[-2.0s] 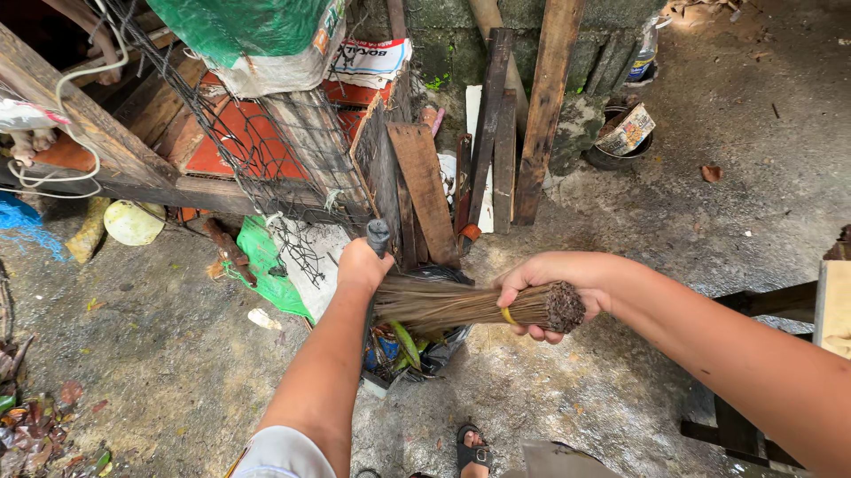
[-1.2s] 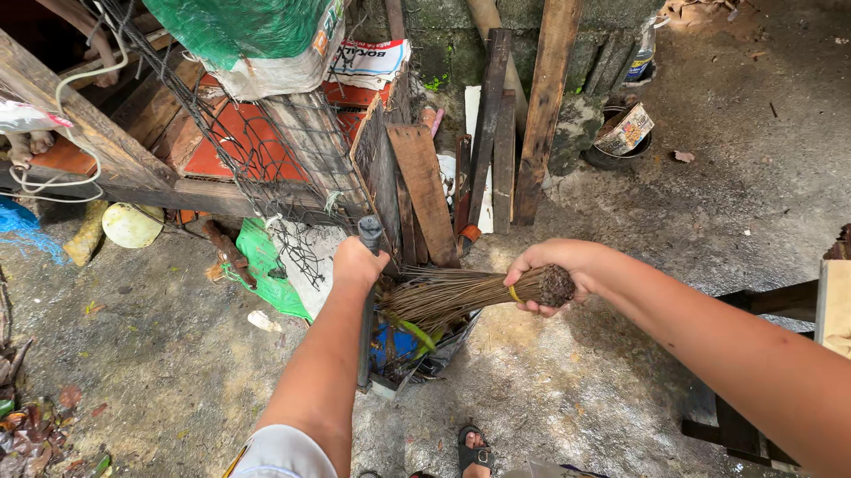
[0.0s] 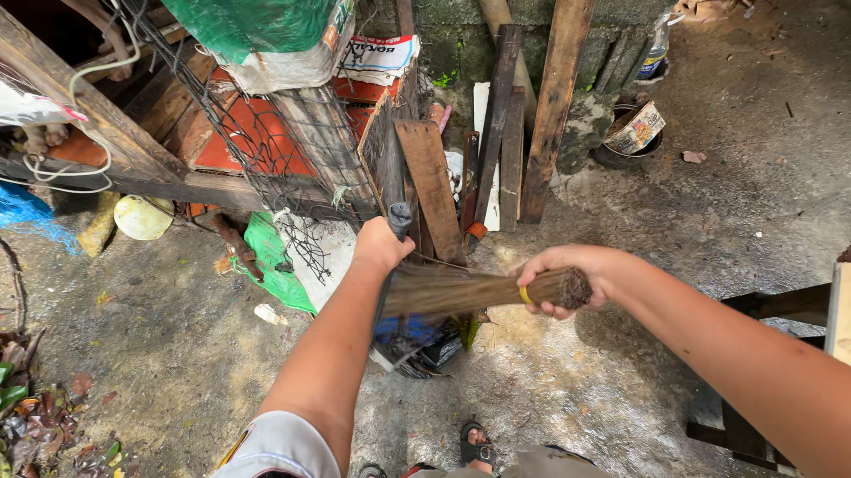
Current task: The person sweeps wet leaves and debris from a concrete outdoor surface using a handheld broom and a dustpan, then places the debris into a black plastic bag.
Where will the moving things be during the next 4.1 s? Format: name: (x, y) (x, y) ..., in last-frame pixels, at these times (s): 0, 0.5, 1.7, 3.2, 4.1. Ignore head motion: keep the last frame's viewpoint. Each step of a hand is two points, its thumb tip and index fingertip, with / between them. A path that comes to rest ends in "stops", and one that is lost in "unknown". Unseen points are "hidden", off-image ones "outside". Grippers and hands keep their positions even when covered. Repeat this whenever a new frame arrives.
stick broom with yellow band: (485, 291) (475, 305) (487, 295) (456, 308) (486, 294)
blue long-handled dustpan: (402, 328) (380, 300) (382, 303) (380, 326) (367, 315)
left hand: (408, 241)/(396, 239) (398, 246)/(388, 242) (407, 252)/(397, 246) (398, 261)/(389, 256) (375, 257)/(361, 255)
right hand: (522, 283)/(510, 283) (508, 287)/(490, 295) (522, 284)/(501, 283) (482, 297)/(469, 298) (521, 285)/(510, 286)

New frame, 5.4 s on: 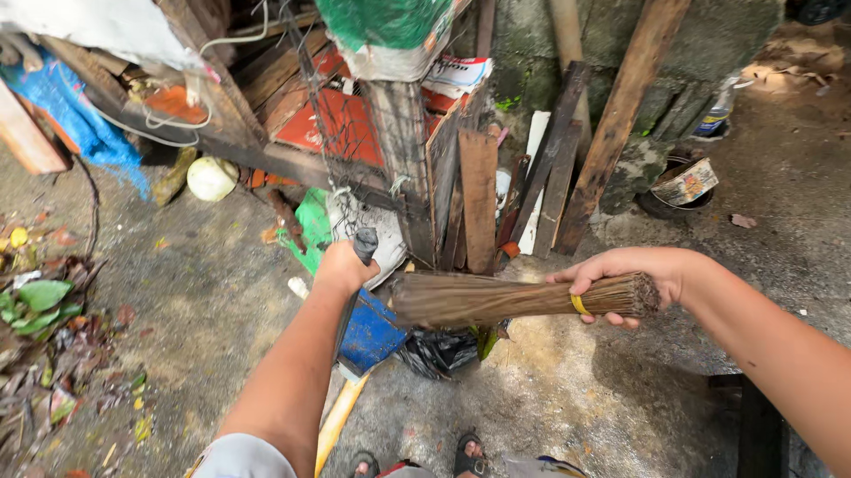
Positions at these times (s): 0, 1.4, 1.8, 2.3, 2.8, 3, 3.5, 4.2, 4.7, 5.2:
stick broom with yellow band: (525, 297) (278, 397) (213, 406) (248, 414) (297, 417) (329, 406) (344, 394) (348, 381) (349, 380) (357, 372)
blue long-handled dustpan: (368, 332) (271, 470) (224, 444) (243, 436) stops
black plastic bag: (441, 348) (441, 348) (441, 348) (441, 348) (441, 348) (441, 348) (441, 348) (462, 348) (463, 350) (478, 357)
left hand: (374, 265)/(361, 260) (149, 445)/(138, 463) (167, 470)/outside (251, 456)/(206, 461) (350, 446)/(363, 419) (386, 416)/(398, 405) (400, 394)/(408, 386) (400, 393)/(404, 369) (404, 395)/(409, 372) (413, 384)/(423, 354)
right hand: (577, 286)/(553, 279) (311, 431)/(294, 405) (260, 431)/(243, 412) (280, 448)/(274, 406) (356, 431)/(362, 413) (420, 395)/(432, 395) (468, 414)/(474, 413) (468, 391)/(467, 384) (499, 420)/(487, 414) (536, 370)/(537, 366)

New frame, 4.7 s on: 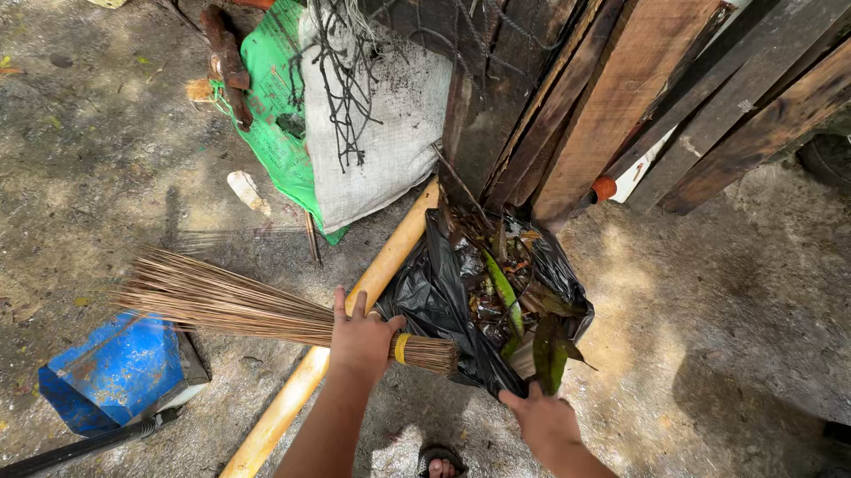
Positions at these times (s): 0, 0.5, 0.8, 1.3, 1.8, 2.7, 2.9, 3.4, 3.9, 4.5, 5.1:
stick broom with yellow band: (290, 320) (307, 309) (322, 310) (331, 299) (341, 293) (343, 260) (311, 227) (32, 192) outside outside outside
blue long-handled dustpan: (120, 374) (120, 374) (120, 374) (120, 374) (120, 374) (120, 374) (120, 374) (120, 374) (120, 374) (106, 343) outside
black plastic bag: (489, 299) (499, 307) (504, 311) (500, 305) (499, 300) (496, 296) (474, 265) stops
left hand: (385, 360)/(399, 322) (403, 344)/(429, 297) (426, 349)/(457, 312) (434, 343)/(465, 306) (440, 337)/(471, 296) (441, 306)/(469, 256) (429, 295)/(467, 244) (305, 311)/(363, 167) outside outside outside
right hand: (532, 418)/(511, 402) (592, 346)/(590, 338) (535, 342)/(528, 337) (550, 351)/(575, 355) (603, 332)/(603, 315) (595, 313)/(590, 291) (553, 314)/(541, 300) (248, 239)/(275, 321) outside outside outside

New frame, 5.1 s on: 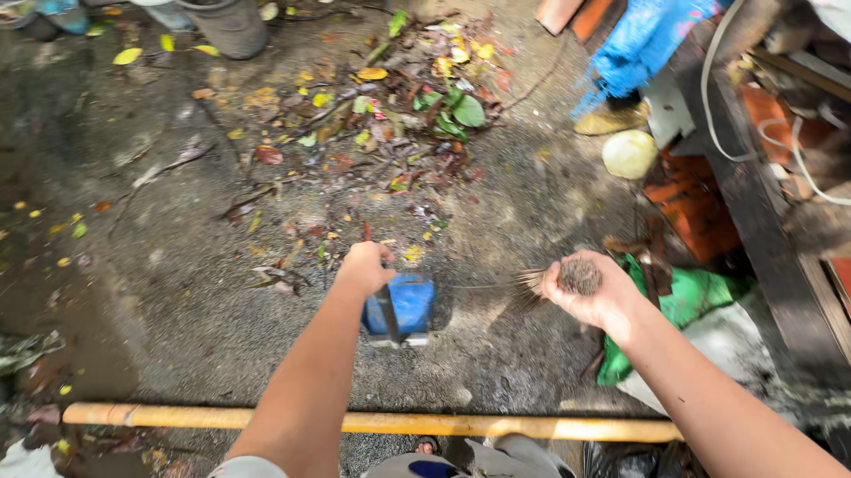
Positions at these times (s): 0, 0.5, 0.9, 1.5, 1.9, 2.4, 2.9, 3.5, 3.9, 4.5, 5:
stick broom with yellow band: (561, 279) (414, 246) (335, 173) (231, 178) (286, 140) (147, 120) (216, 80) (170, 96) (199, 30) (176, 39) (93, 80)
blue long-handled dustpan: (399, 307) (278, 258) (225, 274) (211, 308) (157, 280) (115, 221) (131, 212) (116, 170) (124, 165) (134, 143) (129, 138)
left hand: (391, 278)/(388, 265) (223, 221)/(217, 205) (148, 232)/(138, 219) (89, 240)/(86, 237) (46, 208)/(44, 201) outside outside outside outside/(1, 63) outside outside
right hand: (566, 260)/(561, 268) (406, 231)/(410, 234) (340, 139)/(337, 160) (247, 160)/(253, 172) (308, 107)/(311, 115) (159, 108)/(168, 122) (237, 58)/(246, 63) (200, 71)/(197, 82) (209, 9)/(218, 21) (189, 21)/(204, 41) (112, 63)/(121, 80)

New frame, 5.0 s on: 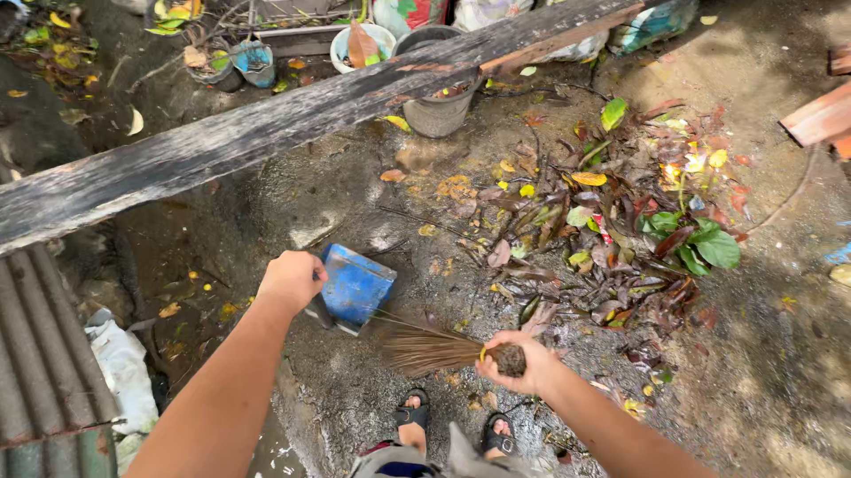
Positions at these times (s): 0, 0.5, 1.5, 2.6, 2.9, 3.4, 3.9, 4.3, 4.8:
stick broom with yellow band: (455, 352) (606, 343) (850, 442) outside (772, 354) (750, 391) (664, 342) (779, 384) (625, 399)
blue long-handled dustpan: (352, 287) (399, 317) (587, 369) (577, 331) (585, 332) (572, 356) (586, 347) (575, 345) (560, 353)
left hand: (320, 287)/(322, 282) (384, 298)/(388, 295) (582, 343)/(586, 341) (552, 312)/(546, 309) (552, 330)/(553, 329) (533, 337)/(538, 324) (558, 336)/(568, 321) (542, 333)/(553, 321) (547, 332)/(550, 326)
right hand: (490, 341)/(485, 351) (670, 350)/(661, 359) (845, 461)/(840, 463) outside (771, 378)/(766, 378) (819, 442)/(770, 408) (694, 410)/(666, 365) (850, 431)/(798, 392) (626, 443)/(621, 433)

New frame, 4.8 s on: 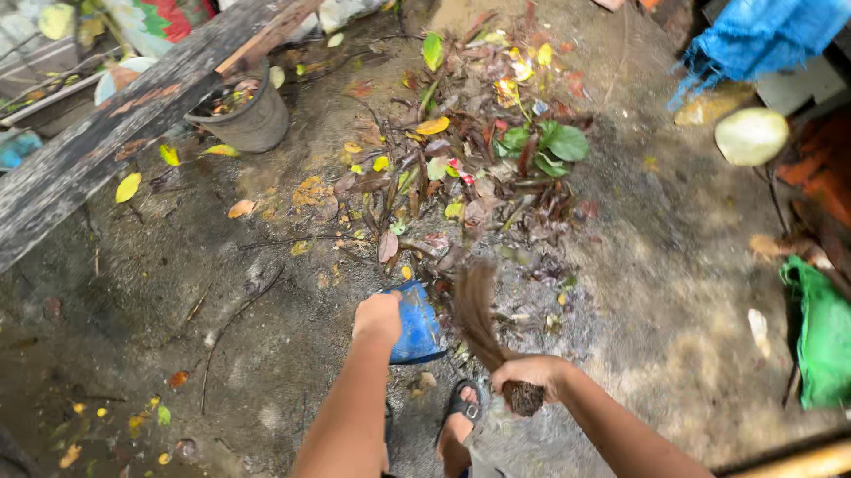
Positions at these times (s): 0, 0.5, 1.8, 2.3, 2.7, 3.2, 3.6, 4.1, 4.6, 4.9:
stick broom with yellow band: (488, 343) (573, 413) (480, 466) outside (451, 451) outside (546, 402) (430, 443) (603, 403) (498, 398)
blue long-handled dustpan: (415, 325) (395, 371) (406, 408) (401, 417) (402, 430) (384, 423) (372, 392) (367, 397) (376, 376) (392, 367)
left hand: (391, 310)/(397, 302) (378, 344)/(392, 321) (386, 386)/(399, 340) (396, 386)/(410, 334) (392, 408)/(407, 349) (368, 389)/(381, 331) (333, 362)/(351, 317) (367, 364)/(386, 307) (364, 348)/(384, 299) (371, 338)/(394, 292)
right hand: (495, 390)/(498, 376) outside/(602, 426) outside outside outside outside (541, 445)/(542, 428) outside/(450, 446) (601, 441)/(600, 437) (501, 431)/(502, 423)

